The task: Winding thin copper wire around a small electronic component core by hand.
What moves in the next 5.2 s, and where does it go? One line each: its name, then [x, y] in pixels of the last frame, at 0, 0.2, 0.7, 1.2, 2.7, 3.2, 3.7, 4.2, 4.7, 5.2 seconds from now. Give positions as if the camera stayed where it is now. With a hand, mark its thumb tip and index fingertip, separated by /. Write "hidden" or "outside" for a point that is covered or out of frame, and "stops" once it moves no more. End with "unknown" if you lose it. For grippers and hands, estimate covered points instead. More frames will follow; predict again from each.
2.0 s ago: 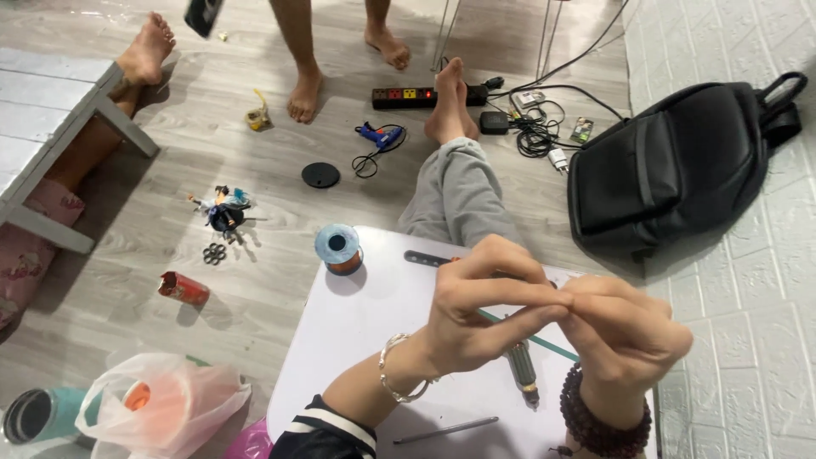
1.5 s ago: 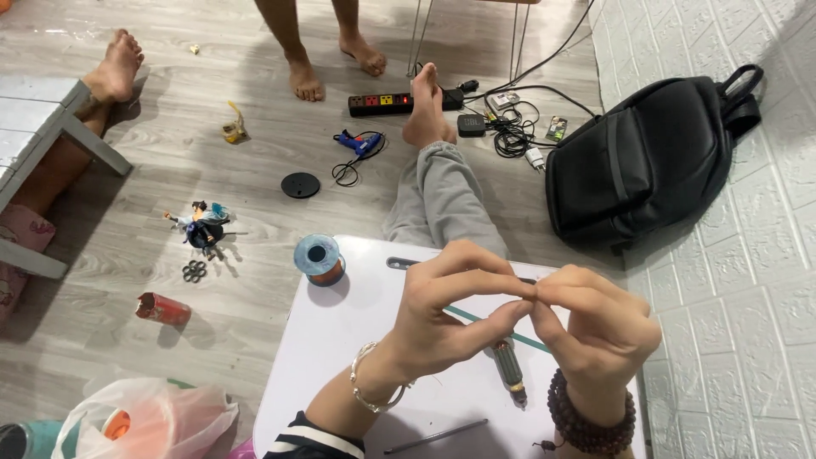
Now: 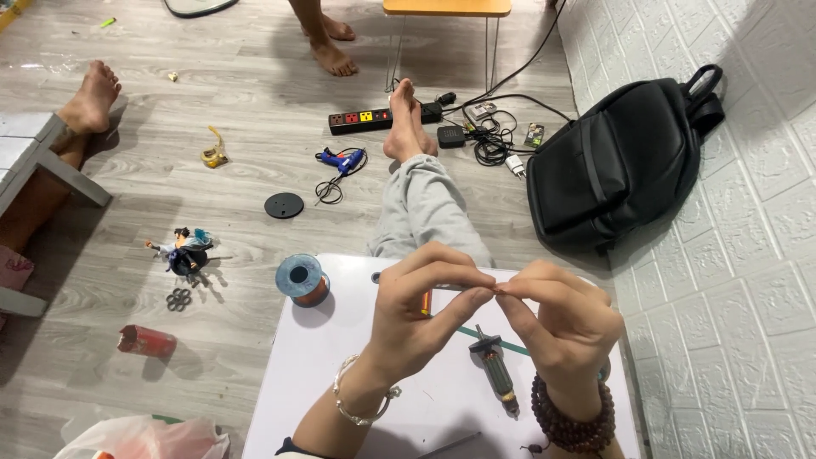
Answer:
small core with thin copper wire: [495, 288] [488, 290] [491, 287] [490, 281] [505, 305] stops
left hand: [489, 299]/[491, 284] [483, 302]/[483, 286] [484, 297]/[484, 287] [481, 287]/[482, 275] [493, 313]/[494, 301] [499, 316]/[497, 297] [491, 313]/[492, 299] [492, 316]/[495, 301] [492, 317]/[491, 302] [498, 316]/[500, 303]
right hand: [498, 303]/[501, 291] [493, 306]/[493, 294] [494, 298]/[498, 287] [492, 290]/[495, 281] [514, 313]/[522, 300] stops

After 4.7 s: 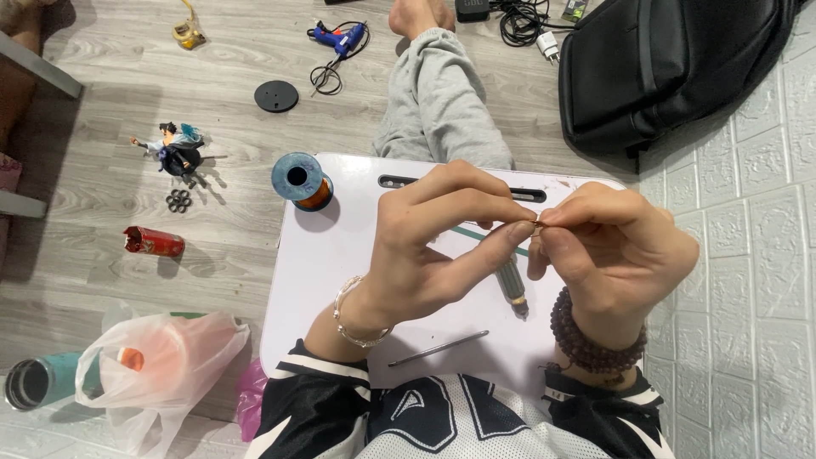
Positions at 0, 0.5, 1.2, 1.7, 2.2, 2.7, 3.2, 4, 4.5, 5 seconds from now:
left hand: [522, 240]/[523, 221] [531, 239]/[536, 224] [535, 243]/[540, 225] [535, 243]/[535, 225] [519, 240]/[519, 225] [523, 235]/[525, 221] stops
right hand: [543, 231]/[562, 213] [553, 234]/[565, 218] [564, 233]/[565, 218] [553, 224]/[563, 217] [529, 231]/[537, 220] [536, 235]/[550, 219] [544, 235]/[556, 224] [547, 235]/[558, 218] [535, 227]/[548, 213] [540, 233]/[559, 218]

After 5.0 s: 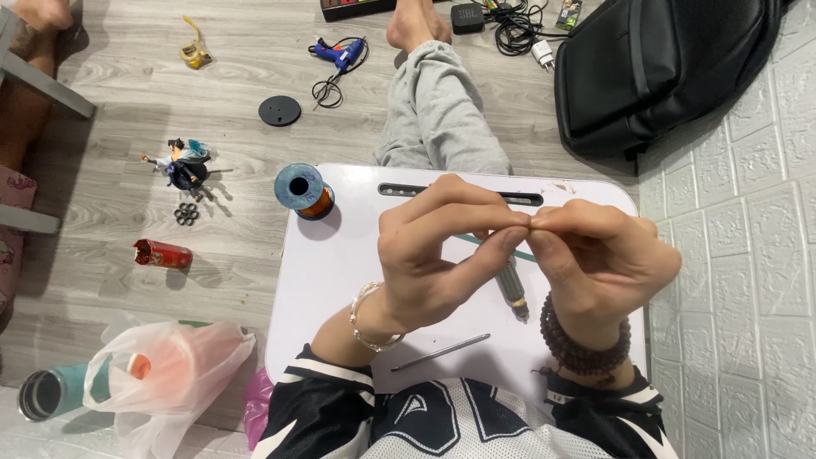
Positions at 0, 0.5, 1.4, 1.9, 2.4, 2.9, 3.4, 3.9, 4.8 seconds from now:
small core with thin copper wire: [529, 228] [533, 232] [513, 219] [521, 214] [523, 214] [528, 217] [515, 212] [520, 217] [526, 221]
left hand: [519, 240]/[518, 222] [525, 241]/[525, 230] [503, 226]/[502, 217] [512, 225]/[509, 212] [510, 225]/[511, 217] [515, 231]/[514, 221] [504, 222]/[504, 209] [510, 229]/[511, 215] [513, 233]/[511, 220]
right hand: [531, 233]/[548, 219] [538, 243]/[553, 229] [517, 225]/[530, 216] [521, 223]/[537, 213] [530, 215]/[543, 209] [544, 209]/[551, 204] [569, 241]/[581, 244] [527, 226]/[531, 219] [537, 231]/[548, 222]

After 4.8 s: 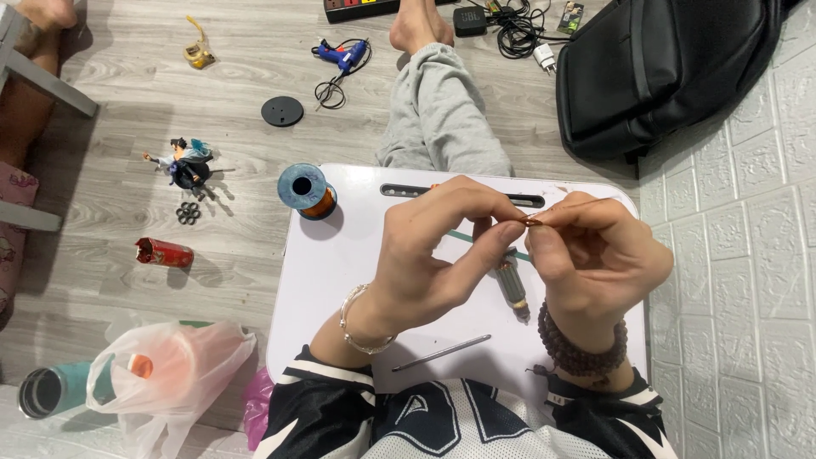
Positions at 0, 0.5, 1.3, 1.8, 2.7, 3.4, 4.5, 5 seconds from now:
small core with thin copper wire: [529, 222] [522, 228] [521, 235] [515, 223] [520, 226] [514, 213] [512, 216] [509, 219]
left hand: [516, 235]/[514, 221] [507, 241]/[508, 230] [511, 250]/[512, 239] [505, 241]/[506, 230] [512, 243]/[514, 232] [508, 231]/[511, 218] [510, 236]/[510, 222] [502, 236]/[505, 224]
right hand: [540, 232]/[551, 224] [532, 239]/[535, 227] [531, 248]/[532, 235] [529, 229]/[536, 221] [530, 236]/[531, 222] [521, 230]/[528, 211] [515, 230]/[530, 216] [510, 237]/[525, 224]

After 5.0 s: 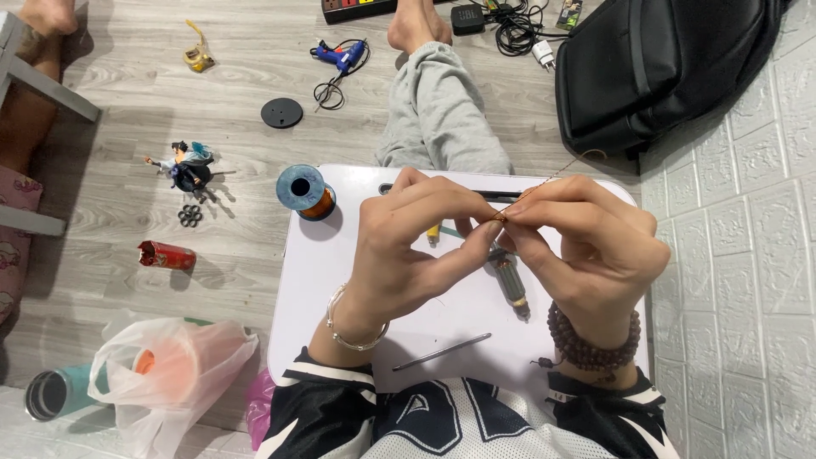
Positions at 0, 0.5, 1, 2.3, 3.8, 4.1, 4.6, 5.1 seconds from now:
small core with thin copper wire: [501, 218] [508, 215] [499, 215] [504, 208] [515, 235] [518, 240] [513, 232] [504, 228]
left hand: [495, 235]/[496, 223] [501, 237]/[500, 227] [498, 238]/[501, 232] [497, 225]/[496, 220] [503, 239]/[513, 235] [507, 256]/[505, 247] [508, 250]/[504, 241] [497, 246]/[497, 235]
right hand: [503, 236]/[517, 223] [509, 234]/[519, 210] [507, 216]/[503, 212] [506, 225]/[507, 214] [517, 245]/[527, 239] [533, 254]/[534, 237] [530, 248]/[534, 231] [517, 242]/[518, 227]

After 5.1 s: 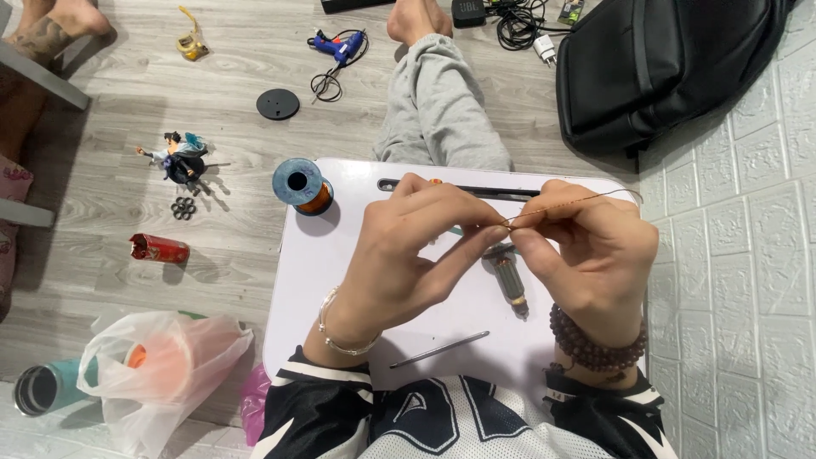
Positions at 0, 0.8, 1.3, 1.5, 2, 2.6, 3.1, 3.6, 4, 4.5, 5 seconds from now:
small core with thin copper wire: [507, 224] [500, 232] [501, 223] [501, 225] [505, 228] [502, 232] [502, 233] [503, 230] [507, 227] [513, 223] [517, 209]
left hand: [500, 242]/[501, 231] [493, 247]/[492, 245] [493, 237]/[493, 228] [490, 234]/[492, 229] [492, 240]/[493, 231] [488, 247]/[496, 239] [486, 257]/[497, 243] [493, 250]/[493, 241] [498, 246]/[502, 236] [500, 246]/[510, 229] [503, 226]/[505, 214]
right hand: [520, 239]/[522, 223] [509, 244]/[511, 228] [500, 226]/[507, 218] [505, 231]/[511, 221] [510, 232]/[517, 221] [506, 239]/[516, 228] [504, 239]/[516, 234] [510, 239]/[514, 224] [518, 231]/[527, 221] [526, 227]/[532, 215] [525, 211]/[533, 202]

